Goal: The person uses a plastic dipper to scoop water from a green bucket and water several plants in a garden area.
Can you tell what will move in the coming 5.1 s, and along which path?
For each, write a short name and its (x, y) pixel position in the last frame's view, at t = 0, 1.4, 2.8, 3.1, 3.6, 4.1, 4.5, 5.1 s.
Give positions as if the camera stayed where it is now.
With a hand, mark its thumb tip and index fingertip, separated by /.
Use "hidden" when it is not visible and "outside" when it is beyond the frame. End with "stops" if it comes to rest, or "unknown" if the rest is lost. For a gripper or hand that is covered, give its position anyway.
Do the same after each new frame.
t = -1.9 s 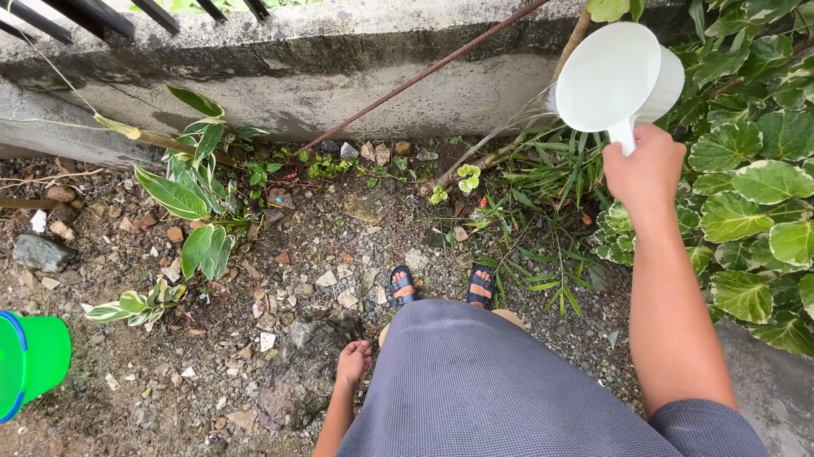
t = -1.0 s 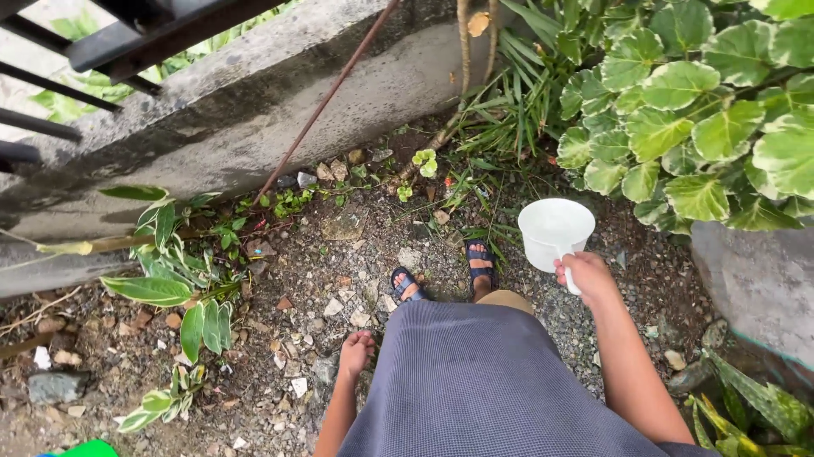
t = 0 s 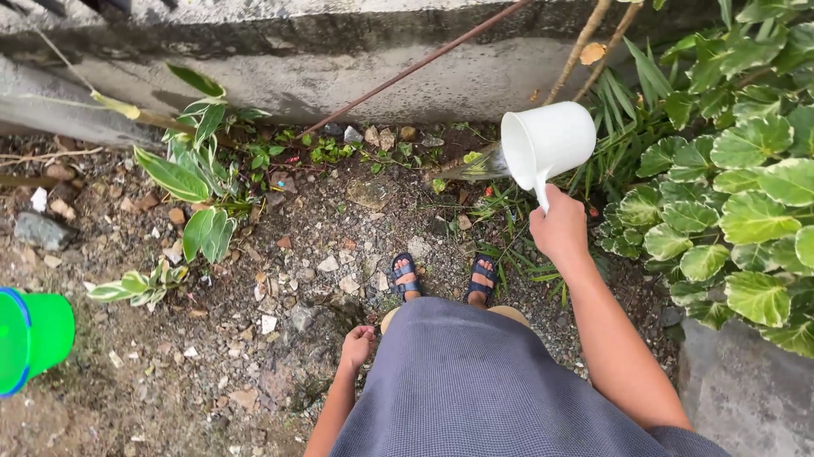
white plastic dipper: (547, 143) (282, 176) outside outside outside outside (12, 304) outside
green bucket with blue rim: (23, 338) (23, 338) (23, 338) (23, 338) (23, 338) (23, 338) (28, 325) (4, 335)
left hand: (373, 325)/(377, 326) (364, 359)/(375, 365) (167, 416)/(167, 409) outside outside outside (14, 375)/(29, 377) outside
right hand: (540, 211)/(550, 191) (327, 219)/(328, 222) outside outside outside outside (18, 329)/(24, 333) outside

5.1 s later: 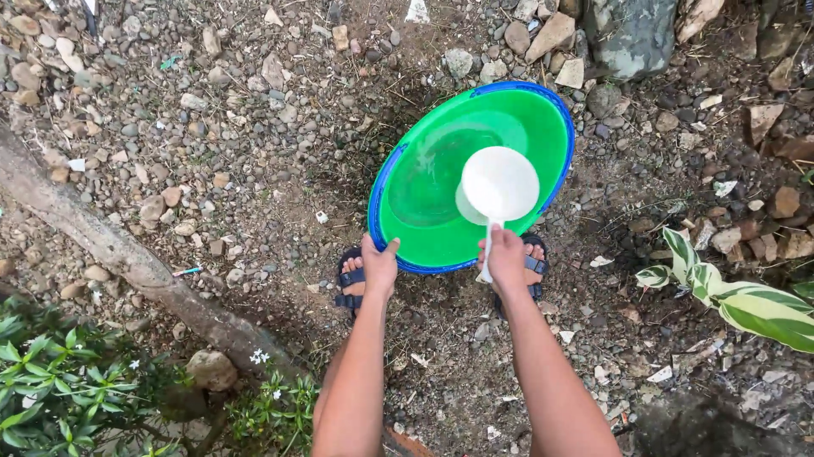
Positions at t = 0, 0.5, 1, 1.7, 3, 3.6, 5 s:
white plastic dipper: (497, 187) (487, 173) (503, 155) (497, 151) (565, 372) outside outside
green bucket with blue rim: (468, 176) (476, 178) (482, 183) (492, 178) (439, 164) stops
left hand: (401, 239)/(388, 228) (413, 243)/(404, 233) (418, 256)/(413, 243) (436, 250)/(434, 243) (340, 313)/(336, 299) (446, 451)/(438, 432) outside
right hand: (497, 226)/(485, 233) (481, 196)/(470, 207) (500, 180)/(488, 190) (497, 176)/(489, 185) (548, 442)/outside outside outside

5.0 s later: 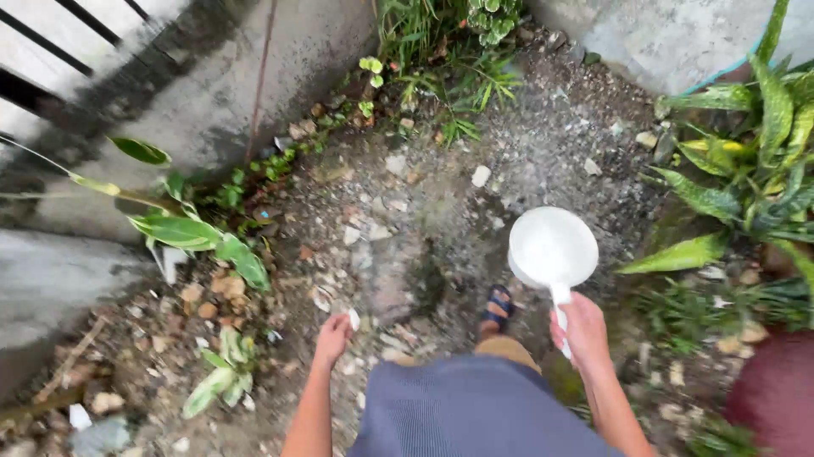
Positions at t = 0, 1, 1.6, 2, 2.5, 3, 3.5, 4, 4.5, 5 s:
white plastic dipper: (552, 250) outside outside outside outside outside outside outside outside outside
left hand: (347, 320)/(351, 319) (406, 178)/(409, 176) (479, 180)/(481, 185) (405, 151)/(406, 151) (395, 142)/(396, 142) (392, 136)/(395, 133) (387, 128)/(389, 125) (385, 130)/(388, 126) (378, 127)/(380, 123) (413, 118)/(415, 120)
right hand: (560, 304)/(554, 307) outside outside outside outside outside outside outside outside outside

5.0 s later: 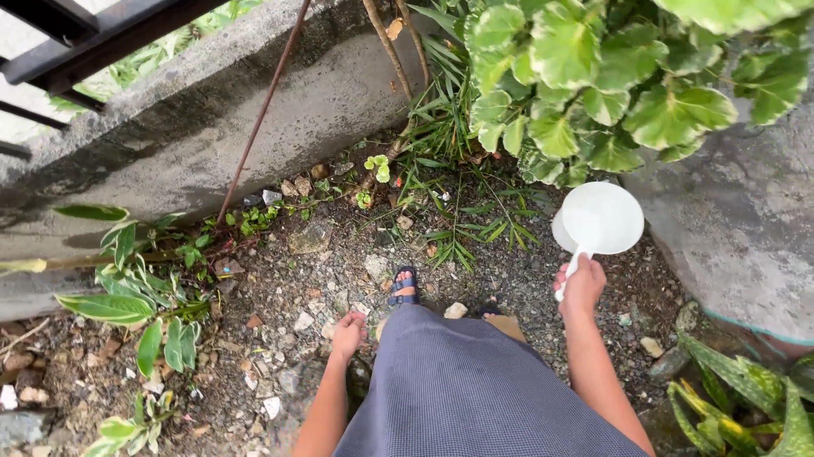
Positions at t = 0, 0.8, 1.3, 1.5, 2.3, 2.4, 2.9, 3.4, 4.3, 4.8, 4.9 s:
white plastic dipper: (598, 221) (604, 291) (452, 357) outside outside outside outside outside outside outside outside
left hand: (362, 321)/(367, 317) (424, 376)/(431, 364) outside outside outside outside outside outside outside outside outside
right hand: (584, 255)/(573, 258) (610, 329)/(603, 330) (483, 383)/(484, 383) outside outside outside outside outside outside outside outside

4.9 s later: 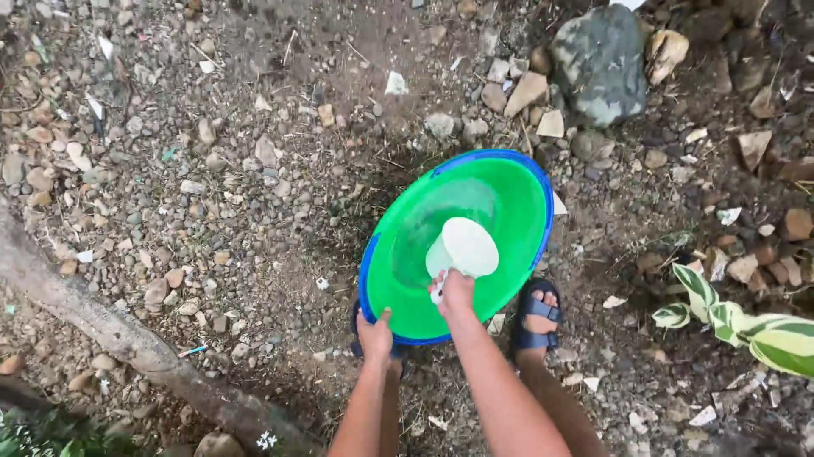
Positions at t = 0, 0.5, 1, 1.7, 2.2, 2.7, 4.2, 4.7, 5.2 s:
white plastic dipper: (463, 250) (489, 220) (491, 194) outside outside outside outside outside outside
green bucket with blue rim: (455, 245) (468, 245) (476, 237) (418, 362) outside outside outside outside outside
left hand: (393, 312)/(379, 307) (410, 310)/(402, 305) (430, 318)/(422, 302) outside unknown
right hand: (449, 270)/(444, 271) (469, 231)/(463, 233) (485, 233)/(479, 236) outside outside outside outside outside outside

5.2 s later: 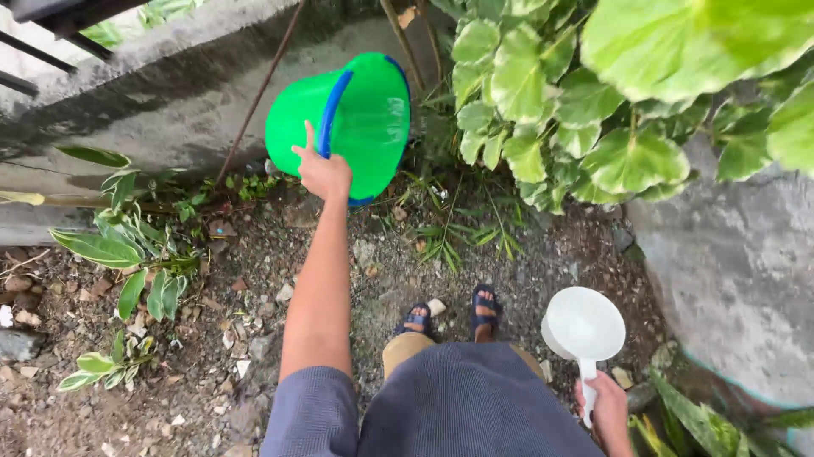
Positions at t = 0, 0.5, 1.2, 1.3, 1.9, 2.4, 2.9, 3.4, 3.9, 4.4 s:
white plastic dipper: (582, 326) (631, 293) (660, 155) (667, 151) (577, 257) (318, 234) (236, 210) (321, 169) (131, 145) (86, 331)
green bucket with blue rim: (340, 128) (335, 90) (247, 188) (244, 195) (249, 357) outside outside outside outside outside
left hand: (322, 161)/(302, 121) (314, 144)/(284, 125) (265, 263)/(223, 231) (258, 271)/(215, 246) (263, 432)/(239, 430) outside outside outside outside outside
right hand: (587, 375)/(575, 386) (641, 338)/(628, 343) (660, 197)/(659, 198) (671, 193)/(666, 192) (583, 273)/(578, 275) (336, 264)/(350, 246) (283, 226)/(277, 226) (331, 190)/(335, 190) (181, 193)/(170, 167) (179, 349)/(151, 342)

